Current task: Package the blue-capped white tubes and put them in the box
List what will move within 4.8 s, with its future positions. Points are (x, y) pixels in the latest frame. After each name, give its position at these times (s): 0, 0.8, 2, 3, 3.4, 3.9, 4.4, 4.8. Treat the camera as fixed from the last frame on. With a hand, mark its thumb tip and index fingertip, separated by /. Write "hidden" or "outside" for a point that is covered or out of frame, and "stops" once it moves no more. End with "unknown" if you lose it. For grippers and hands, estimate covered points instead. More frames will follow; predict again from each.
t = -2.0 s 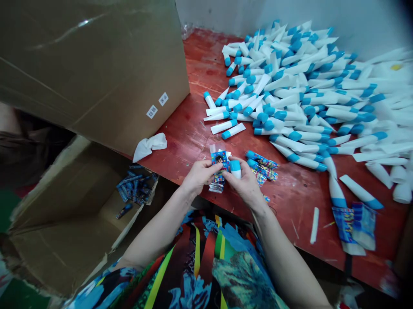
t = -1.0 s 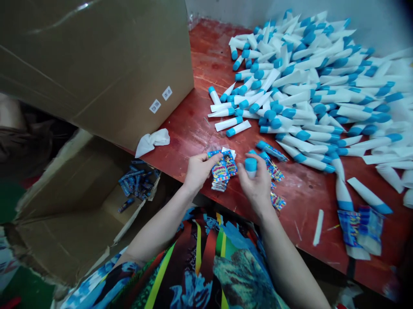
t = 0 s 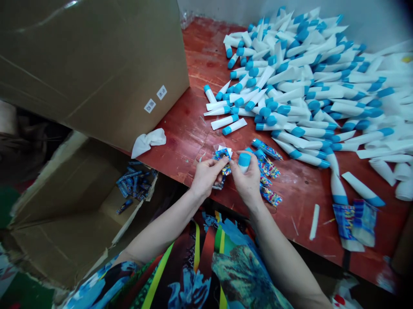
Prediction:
blue-capped white tube: (244, 163) (243, 167) (232, 178) (230, 175) (232, 173) (232, 176) (245, 164) (257, 164)
colorful printed sleeve: (223, 159) (224, 158) (222, 161) (220, 158) (217, 156) (226, 165) (246, 165) (259, 166)
left hand: (230, 156)/(222, 170) (229, 159)/(223, 165) (221, 151)/(215, 168) (231, 158)/(225, 172) (230, 160)/(222, 173) (232, 158)/(228, 170) (234, 164)/(229, 174) (222, 165)/(215, 167)
right hand: (230, 160)/(236, 154) (228, 166)/(234, 160) (226, 178)/(227, 160) (224, 177)/(224, 163) (226, 179)/(229, 165) (233, 184)/(228, 167) (246, 177)/(245, 167) (296, 160)/(291, 154)

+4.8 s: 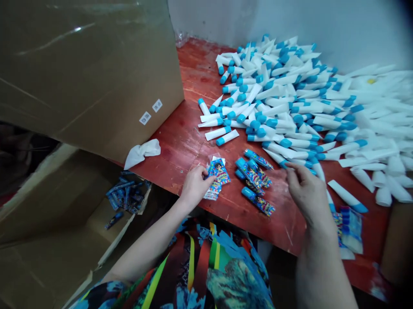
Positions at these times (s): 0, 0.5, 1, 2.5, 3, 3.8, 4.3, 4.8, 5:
blue-capped white tube: (276, 157) (276, 157) (282, 156) (234, 174) (221, 183) (220, 183) (214, 183) (235, 184) (241, 189)
colorful printed sleeve: (219, 172) (218, 170) (215, 176) (214, 169) (213, 171) (207, 166) (214, 176) (240, 186) (239, 194)
left hand: (216, 176)/(209, 178) (215, 177)/(219, 176) (208, 173)/(214, 171) (220, 163)/(215, 179) (213, 161)/(208, 175) (221, 168)/(215, 184) (219, 167)/(215, 166) (224, 175)/(216, 173) (215, 177)/(207, 179)
right hand: (285, 170)/(280, 164) (282, 174)/(280, 162) (272, 156)/(275, 150) (218, 169)/(224, 166) (220, 185)/(219, 169) (216, 184)/(219, 171) (220, 196)/(218, 178) (245, 195)/(246, 189) (277, 185)/(272, 178)

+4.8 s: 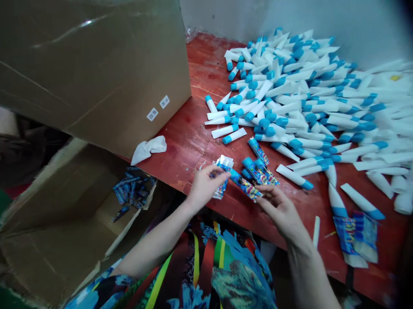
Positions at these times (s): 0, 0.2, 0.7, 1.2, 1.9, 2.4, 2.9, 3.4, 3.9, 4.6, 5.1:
blue-capped white tube: (294, 177) (294, 177) (294, 177) (301, 173) (242, 169) (236, 169) (223, 179) (222, 183) (223, 181) (219, 184) (223, 184)
colorful printed sleeve: hidden (220, 176) (220, 176) (215, 173) (219, 168) (219, 173) (214, 170) stops
left hand: (230, 174)/(222, 172) (220, 176)/(212, 177) (218, 172)/(213, 176) (221, 165)/(214, 173) (225, 165)/(219, 172) (222, 161)/(215, 176) (211, 157)/(206, 171) (211, 155)/(206, 170) (209, 156)/(206, 170) stops
right hand: (252, 196)/(253, 190) (285, 186)/(281, 179) (300, 179)/(312, 170) (299, 175)/(312, 167) (225, 175)/(231, 172) (223, 170)/(228, 172) (223, 185)/(219, 177) (219, 187)/(221, 172) (222, 184)/(224, 167) (220, 188)/(220, 174) (220, 188)/(223, 170)

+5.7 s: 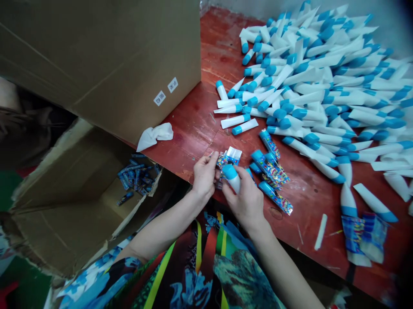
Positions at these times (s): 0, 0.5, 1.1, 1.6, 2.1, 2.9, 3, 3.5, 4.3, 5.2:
blue-capped white tube: (232, 177) (228, 183) (228, 188) (234, 179) (232, 175) (234, 175) (233, 175) (249, 173) (253, 168) (253, 168)
colorful printed sleeve: (223, 160) (224, 166) (223, 169) (223, 165) (224, 162) (231, 168) (231, 169) (251, 176) (256, 171) (256, 171)
blue-capped white tube: (327, 170) (327, 170) (327, 170) (327, 170) (327, 170) (327, 170) (327, 170) (327, 170) (318, 179) (256, 167)
colorful printed sleeve: hidden hidden hidden hidden hidden hidden hidden (227, 172) (229, 169) (236, 160)
left hand: (219, 148)/(213, 164) (226, 154)/(220, 168) (223, 152)/(217, 166) (220, 149)/(217, 164) (223, 149)/(219, 165) (238, 157)/(229, 152) (236, 154)/(225, 145) (232, 159)/(224, 163) (225, 165)/(219, 174) (243, 163)/(234, 173)
right hand: (225, 179)/(228, 167) (221, 179)/(220, 175) (219, 191)/(216, 177) (229, 181)/(231, 168) (227, 177)/(230, 161) (237, 186)/(236, 170) (236, 189)/(235, 172) (255, 185)/(256, 179) (306, 173)/(308, 172) (236, 169)/(241, 165)

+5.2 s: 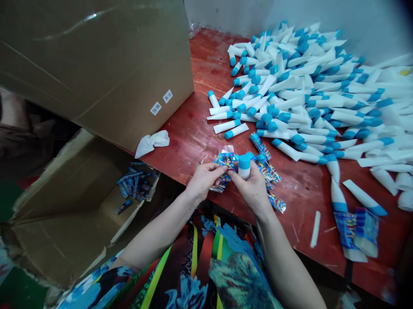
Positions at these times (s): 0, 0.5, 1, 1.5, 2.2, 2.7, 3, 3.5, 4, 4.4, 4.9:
blue-capped white tube: (245, 167) (238, 167) (226, 182) (229, 173) (233, 176) (236, 179) (238, 169) (242, 170) (235, 177) (231, 180) (230, 180)
colorful printed sleeve: (226, 160) (222, 167) (216, 165) (218, 170) (215, 168) (218, 166) (221, 169) (224, 170) (220, 167) stops
left hand: (233, 164)/(225, 173) (224, 157)/(219, 174) (216, 154)/(210, 168) (219, 157)/(215, 171) (216, 156)/(210, 170) (217, 153)/(212, 169) (221, 157)/(216, 173) (226, 162)/(218, 178) (220, 157)/(214, 171) stops
right hand: (227, 169)/(232, 165) (224, 167)/(228, 168) (220, 189)/(220, 170) (226, 176)/(226, 165) unknown

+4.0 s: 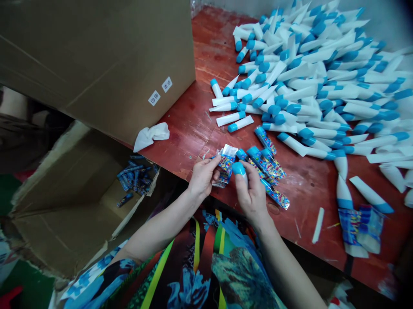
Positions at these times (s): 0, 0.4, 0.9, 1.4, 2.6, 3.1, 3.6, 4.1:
blue-capped white tube: hidden hidden hidden hidden (248, 181) (260, 187) (257, 187) (265, 182)
colorful printed sleeve: hidden hidden hidden hidden (250, 183) (262, 188) (259, 189) (267, 184)
blue-capped white tube: (240, 173) (236, 177) (235, 176) (233, 170) (224, 154) (246, 176) hidden hidden
colorful printed sleeve: (224, 163) (225, 164) (224, 162) (213, 148) (224, 158) (244, 179) hidden hidden
tube in colorful sleeve: (275, 194) (275, 194) (275, 194) (275, 194) (275, 194) (304, 195) (309, 169) (314, 146)
tube in colorful sleeve: (265, 140) (265, 140) (265, 140) (265, 140) (265, 140) (265, 140) (270, 133) (312, 151)
left hand: (224, 153)/(217, 167) (224, 152)/(217, 168) (223, 150)/(217, 166) (231, 155)/(225, 168) (238, 160)/(232, 148) (250, 180)/(250, 161) (253, 182)/(263, 175) (255, 176)/(273, 170)
right hand: (236, 175)/(237, 162) (229, 178)/(232, 160) (227, 177)/(229, 160) (230, 177)/(232, 165) (246, 192)/(272, 168) (285, 197)/(283, 176) (268, 140)/(270, 127) (297, 152)/(305, 143)

